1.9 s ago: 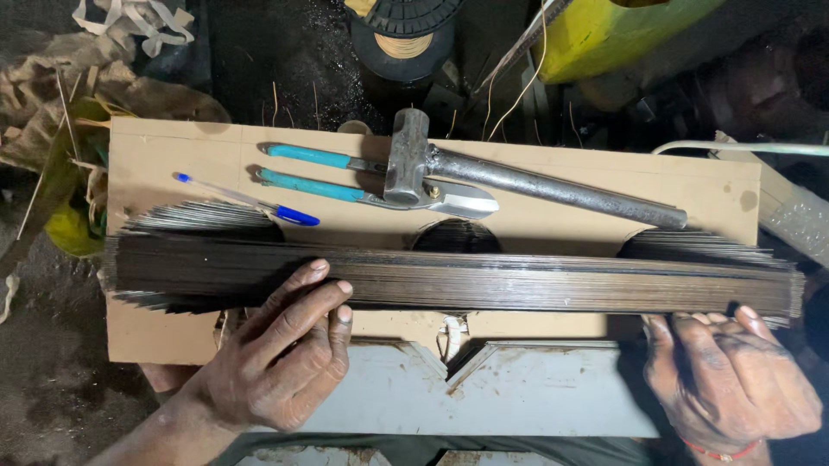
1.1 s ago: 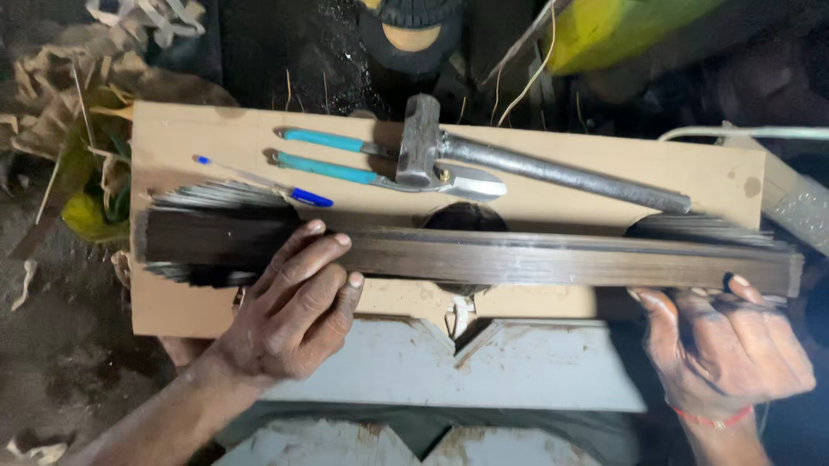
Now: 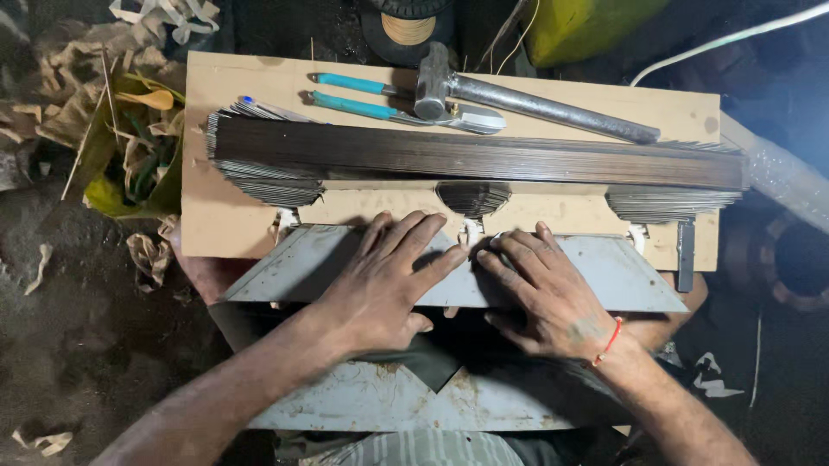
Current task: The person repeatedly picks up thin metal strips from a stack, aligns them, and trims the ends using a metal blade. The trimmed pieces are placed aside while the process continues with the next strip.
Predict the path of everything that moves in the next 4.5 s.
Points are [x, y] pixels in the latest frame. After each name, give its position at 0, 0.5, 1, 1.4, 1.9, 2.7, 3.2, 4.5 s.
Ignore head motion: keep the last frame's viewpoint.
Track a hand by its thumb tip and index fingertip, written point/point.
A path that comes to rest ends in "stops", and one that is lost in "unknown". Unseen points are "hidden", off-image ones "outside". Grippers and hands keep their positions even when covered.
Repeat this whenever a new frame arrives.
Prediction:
notched grey metal strip: [460, 287] [455, 292] [485, 320] [457, 250] [365, 209] [314, 207] [309, 211] [438, 219]
left hand: [425, 319]/[460, 248] [413, 293]/[450, 243] [368, 355]/[382, 320] [199, 267]/[193, 248] [233, 232]/[141, 180] [247, 218]/[139, 157] [248, 212]/[151, 163] [134, 215]/[143, 193]
right hand: [494, 324]/[483, 259] [505, 318]/[478, 256] [552, 356]/[502, 296] [538, 283]/[509, 232] [389, 210]/[384, 182] [365, 229]/[353, 192] [369, 233]/[345, 187] [518, 237]/[532, 222]

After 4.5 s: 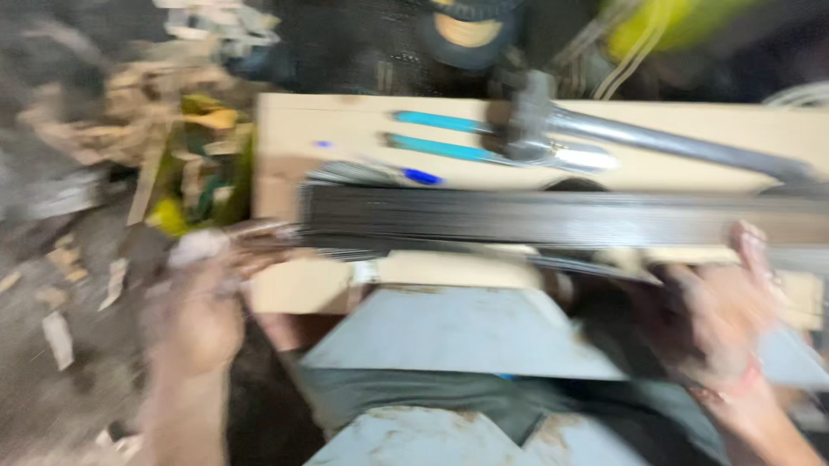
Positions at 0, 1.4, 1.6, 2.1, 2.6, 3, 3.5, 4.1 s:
notched grey metal strip: [544, 263] [523, 278] [526, 270] [548, 269] [558, 252] [560, 248] [562, 244] [569, 241]
left hand: [228, 262]/[234, 237] [247, 245]/[240, 235] [251, 239]/[243, 224] [316, 298]/[325, 268] [368, 280]/[365, 262] [371, 273]/[371, 255] [384, 259]/[385, 244] [411, 255]/[408, 244]
right hand: [637, 283]/[660, 270] [670, 271]/[700, 260] [658, 272]/[691, 252] [761, 276]/[804, 264] [735, 263]/[760, 250] [753, 244]/[776, 238] [753, 242]/[776, 238] [777, 250]/[764, 240]

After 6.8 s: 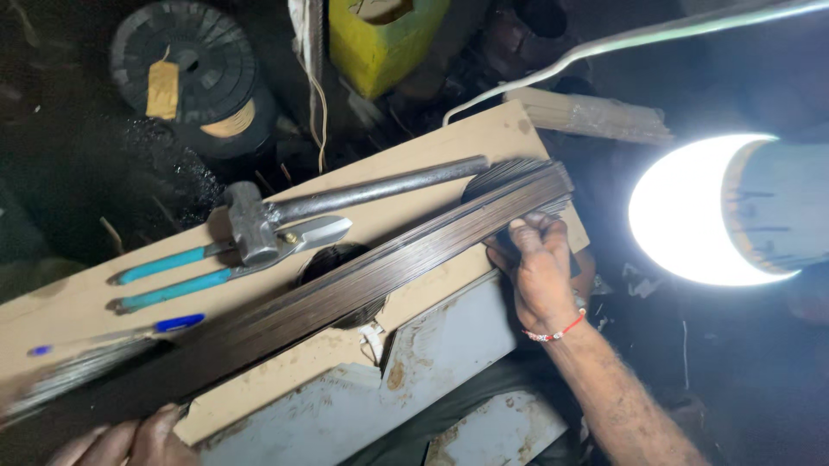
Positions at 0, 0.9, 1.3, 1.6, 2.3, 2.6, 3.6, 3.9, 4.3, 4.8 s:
notched grey metal strip: [395, 395] [395, 395] [392, 401] [391, 400] [403, 417] [398, 446] [439, 313] [468, 263] [481, 246] [487, 249]
left hand: [170, 425]/[174, 410] [152, 418]/[163, 403] [378, 447]/[359, 385] [366, 446]/[356, 392] outside/[371, 396] outside/[363, 422] [433, 320]/[459, 278] [467, 272]/[488, 226] [513, 234]/[526, 204] [543, 250]/[565, 193]
right hand: [519, 226]/[524, 216] [437, 406]/[396, 345] [444, 409]/[375, 354] [444, 407]/[380, 352] [454, 413]/[390, 364] [504, 404]/[463, 380] [560, 274]/[569, 247] [532, 246]/[547, 220] [539, 241]/[553, 218] [537, 240]/[545, 226]

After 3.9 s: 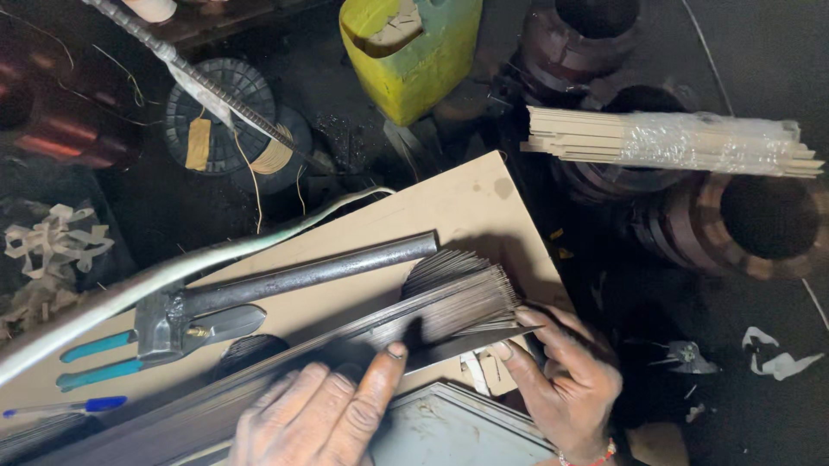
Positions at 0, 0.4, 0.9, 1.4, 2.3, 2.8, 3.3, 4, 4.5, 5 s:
notched grey metal strip: [376, 378] [386, 364] [392, 368] [397, 365] [252, 407] [310, 389] [326, 416] [314, 415] [310, 411] [288, 415]
left hand: [358, 399]/[385, 344] [403, 366]/[423, 325] [441, 395]/[474, 318] [456, 402]/[486, 323] [175, 453]/[165, 422] [186, 458]/[167, 451] outside outside outside outside
right hand: [503, 343]/[523, 310] [508, 339]/[526, 313] [507, 337]/[518, 320] [508, 343]/[525, 324] [565, 280]/[556, 278] [579, 275]/[582, 276] [557, 291]/[561, 289] [543, 300]/[546, 294] [533, 303]/[538, 294] [533, 319]/[537, 307]

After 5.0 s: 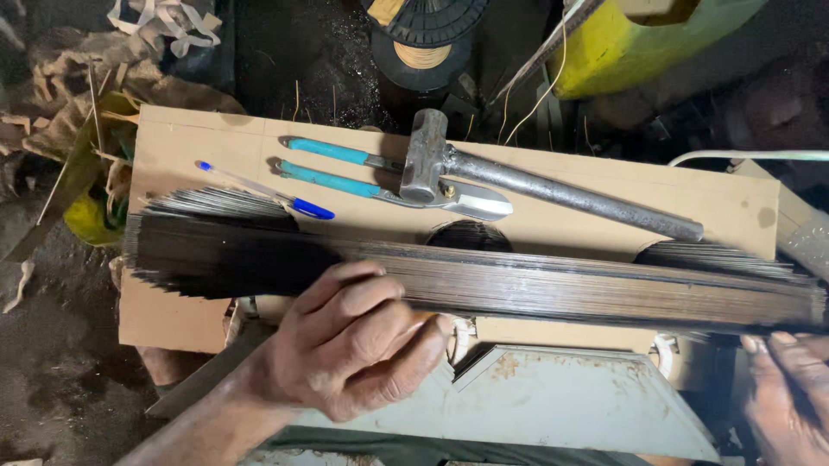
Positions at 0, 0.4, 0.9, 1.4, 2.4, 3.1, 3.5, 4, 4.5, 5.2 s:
notched grey metal strip: [479, 313] [464, 308] [463, 309] hidden hidden hidden hidden hidden hidden hidden
notched grey metal strip: [456, 412] [456, 412] [456, 412] [456, 412] [456, 412] [456, 412] [451, 408] [445, 405] [459, 445] [386, 359]
left hand: [445, 328]/[448, 316] [378, 329]/[388, 313] [367, 308]/[380, 304] [368, 307]/[381, 303] [335, 290]/[304, 296] [414, 413]/[418, 372] [409, 421]/[449, 369] [418, 443]/[443, 359] outside/[284, 444] [170, 376]/[149, 341]
right hand: [730, 345]/[745, 338] [710, 344]/[728, 335] [693, 338]/[711, 329] [646, 314]/[717, 356] [662, 320]/[708, 348] [490, 448]/[477, 365] [493, 442]/[478, 376] [498, 439]/[469, 362] outside/[520, 389] [443, 370]/[415, 334]

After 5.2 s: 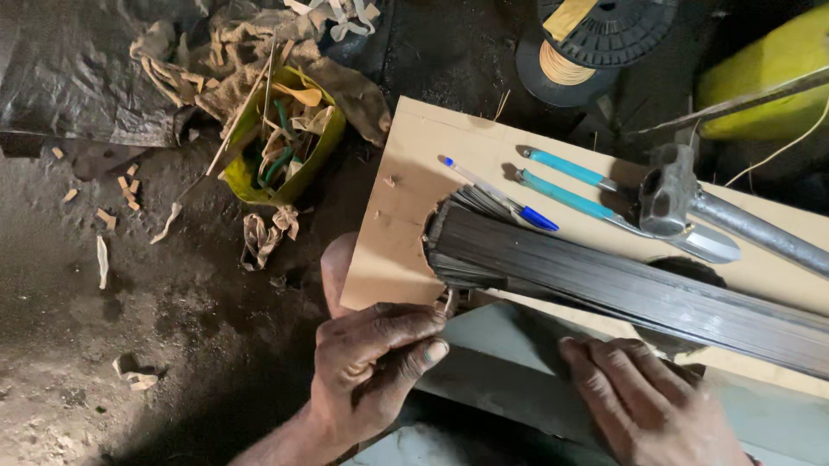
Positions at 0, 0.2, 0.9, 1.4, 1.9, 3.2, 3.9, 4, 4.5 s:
notched grey metal strip: [609, 375] [563, 344] [521, 347] [518, 351] [512, 355] [507, 371] [522, 311] [513, 309] [504, 298]
left hand: [434, 348]/[426, 314] [440, 327]/[393, 253] [439, 280]/[387, 236] [440, 284]/[412, 253] [440, 289]/[400, 266] [441, 294]/[396, 271] [434, 302]/[391, 300] [435, 305]/[393, 300] [434, 295]/[401, 301]
right hand: [611, 393]/[589, 353] [587, 369]/[579, 335] [538, 363]/[535, 352] [530, 366]/[531, 353] [532, 370]/[532, 363] [545, 386]/[541, 374] [584, 339]/[569, 297] [567, 334]/[556, 291] [552, 329]/[537, 287]

